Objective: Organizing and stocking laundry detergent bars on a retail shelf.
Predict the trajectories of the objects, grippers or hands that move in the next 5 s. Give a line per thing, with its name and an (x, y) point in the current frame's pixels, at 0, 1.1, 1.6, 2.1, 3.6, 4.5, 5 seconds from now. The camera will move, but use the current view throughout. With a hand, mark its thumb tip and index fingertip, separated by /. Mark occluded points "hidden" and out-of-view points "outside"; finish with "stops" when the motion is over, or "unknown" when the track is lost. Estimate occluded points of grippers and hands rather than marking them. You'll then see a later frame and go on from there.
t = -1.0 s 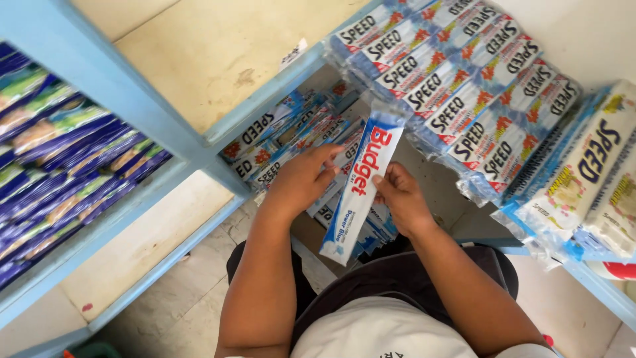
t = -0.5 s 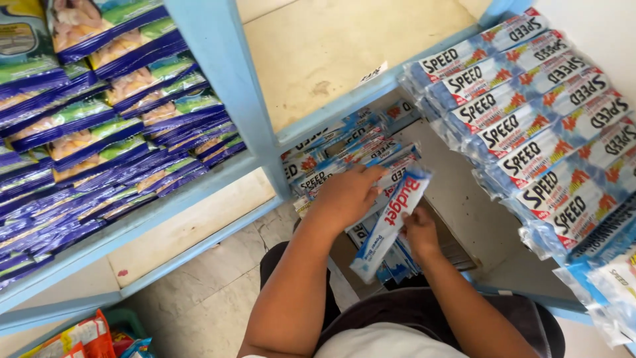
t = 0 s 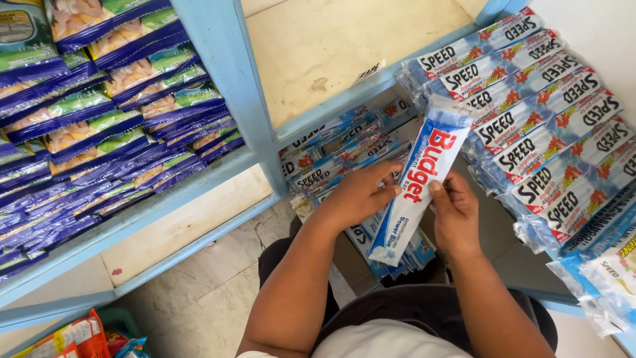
blue and white Budget detergent bar: (419, 183) (407, 171) (404, 181) (452, 184) hidden (421, 97) hidden
light blue Speed detergent bar: hidden hidden (359, 179) (359, 179) (359, 179) (362, 178) (402, 158)
left hand: (398, 190)/(402, 164) (395, 173)/(394, 162) (392, 183)/(389, 170) (387, 194)/(387, 179) (421, 241)/(413, 228) (403, 248)/(408, 231) (419, 259)/(427, 250)
right hand: (433, 184)/(429, 171) (408, 212)/(400, 209) (406, 193)/(397, 182) (471, 181)/(462, 179) unknown

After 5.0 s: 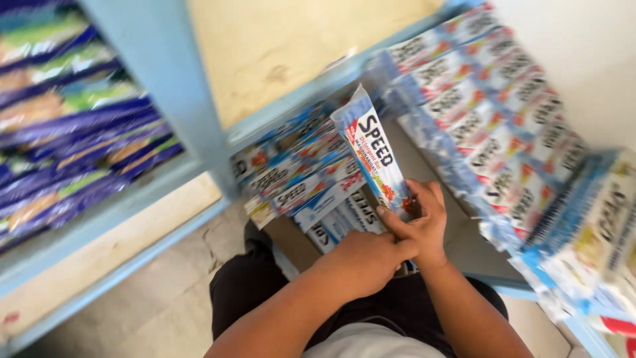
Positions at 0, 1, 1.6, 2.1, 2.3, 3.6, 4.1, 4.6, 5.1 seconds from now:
light blue Speed detergent bar: (375, 156) (542, 157) (555, 203) (555, 203) (555, 203) (555, 203) (555, 203) (555, 203) hidden
blue and white Budget detergent bar: (331, 200) (331, 200) (331, 200) (331, 200) (350, 191) (568, 346) (487, 264) (213, 73) (205, 84)
left hand: (393, 266)/(401, 255) (381, 241)/(389, 234) (378, 217)/(386, 208) (342, 182)/(344, 168) (342, 188)/(345, 174) (351, 248)/(361, 231) (336, 205)/(338, 192) (355, 258)/(358, 243) (355, 260)/(351, 258)
right hand: (382, 212)/(403, 185) (542, 131)/(562, 131) (564, 135)/(598, 120) (355, 195)/(353, 194) (350, 197)/(351, 200) (362, 262)/(356, 244) (345, 162)/(350, 120) (224, 58)/(219, 33) (206, 70)/(198, 53)

